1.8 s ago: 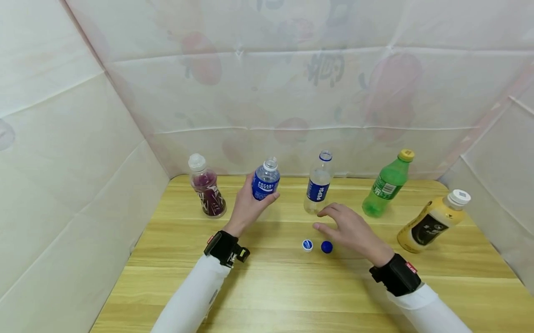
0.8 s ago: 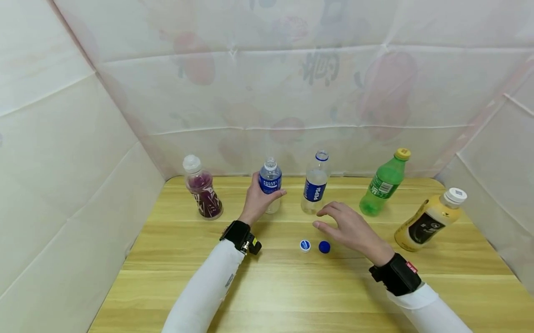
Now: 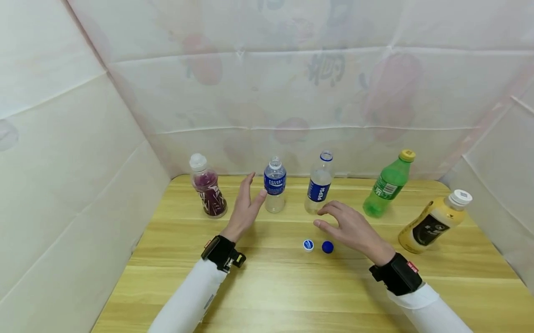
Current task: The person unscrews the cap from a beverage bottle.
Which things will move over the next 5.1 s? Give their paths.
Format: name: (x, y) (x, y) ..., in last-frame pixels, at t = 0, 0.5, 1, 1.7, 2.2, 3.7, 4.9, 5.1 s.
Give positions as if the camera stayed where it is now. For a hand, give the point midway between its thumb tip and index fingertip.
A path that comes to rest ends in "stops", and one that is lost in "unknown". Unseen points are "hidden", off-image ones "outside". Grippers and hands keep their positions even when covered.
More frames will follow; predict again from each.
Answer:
clear bottle with purple label: (208, 190) (208, 190) (208, 190) (207, 189) (211, 189) (275, 210) (281, 210) (281, 211)
translucent white bottle cap: (198, 162) (198, 162) (198, 162) (198, 162) (208, 164) (303, 198) (307, 194) (307, 194)
left hand: (256, 181) (225, 183) (194, 177) (200, 180) (212, 185) (276, 211) (282, 211) (283, 211)
right hand: (314, 220) (313, 220) (312, 220) (313, 220) (314, 220) (309, 188) (300, 194) (301, 195)

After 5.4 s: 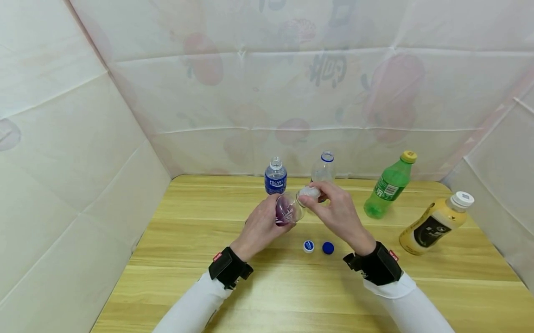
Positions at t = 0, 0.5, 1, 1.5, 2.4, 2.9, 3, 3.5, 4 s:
left hand: (285, 213) (286, 214) (287, 215) (291, 214) (294, 221) (292, 221) stops
right hand: (302, 196) (302, 197) (302, 197) (305, 194) (303, 197) (301, 200) (301, 201) (298, 205) (297, 207)

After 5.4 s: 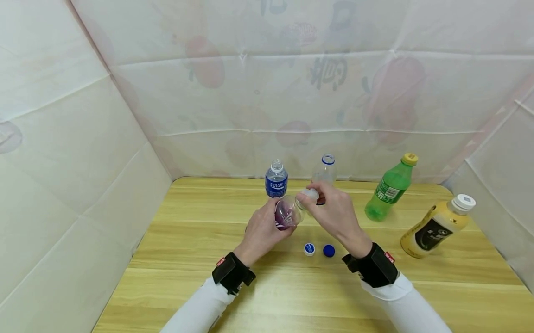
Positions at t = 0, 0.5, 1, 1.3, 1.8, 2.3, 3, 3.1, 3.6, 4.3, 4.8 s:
translucent white bottle cap: (310, 194) (309, 195) (308, 196) (307, 197) (307, 197) (310, 198) (309, 199) (309, 199) (308, 203) (309, 205) (313, 205)

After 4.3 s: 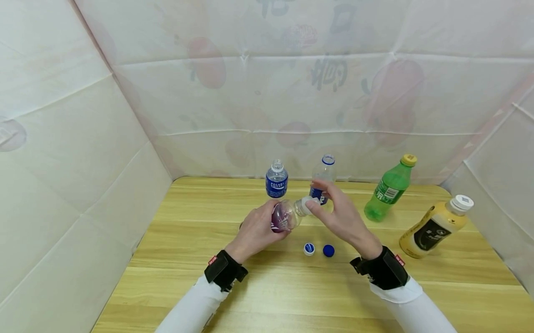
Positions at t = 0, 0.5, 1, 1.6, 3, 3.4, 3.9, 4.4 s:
clear bottle with purple label: (279, 217) (282, 218) (277, 217) (269, 211) (249, 207) (238, 199) (235, 192) (235, 189)
translucent white bottle cap: (310, 204) (313, 204) (318, 202) (331, 219) (347, 250) stops
left hand: (281, 220) (283, 221) (279, 219) (269, 215) (250, 209) (241, 198) (235, 185) (235, 183)
right hand: (307, 193) (303, 202) (308, 203) (323, 221) (339, 257) (341, 245) (344, 231) (342, 230)

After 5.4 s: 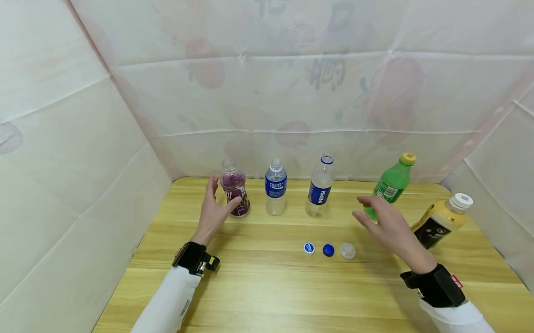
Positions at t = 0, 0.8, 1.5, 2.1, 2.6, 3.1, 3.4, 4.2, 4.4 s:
green Sprite bottle with yellow cap: (390, 188) (390, 188) (390, 188) (390, 188) (387, 189) (391, 186) (386, 185) (364, 191) (352, 192)
left hand: (220, 186) (212, 205) (208, 209) (206, 209) (202, 207) (207, 204) (211, 204) (244, 210) (259, 210)
right hand: (356, 207) (397, 162) (410, 151) (407, 157) (400, 166) (402, 168) (398, 170) (380, 174) (369, 173)

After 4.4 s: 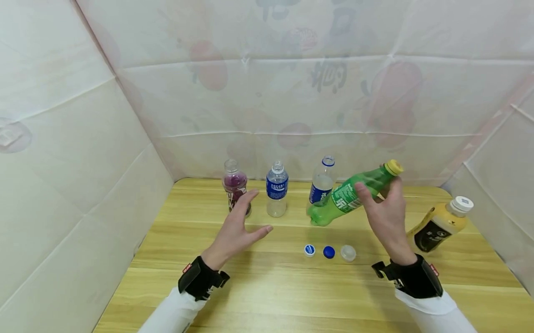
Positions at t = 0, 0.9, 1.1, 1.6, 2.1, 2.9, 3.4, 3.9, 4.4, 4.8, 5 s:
green Sprite bottle with yellow cap: (353, 193) (319, 199) (316, 201) (310, 204) (296, 212) (293, 224) stops
left hand: (260, 211) (303, 206) (303, 207) (303, 213) (287, 220) (283, 230) (290, 226) stops
right hand: (369, 175) (333, 182) (328, 184) (320, 189) (341, 186) (320, 204) (316, 203) stops

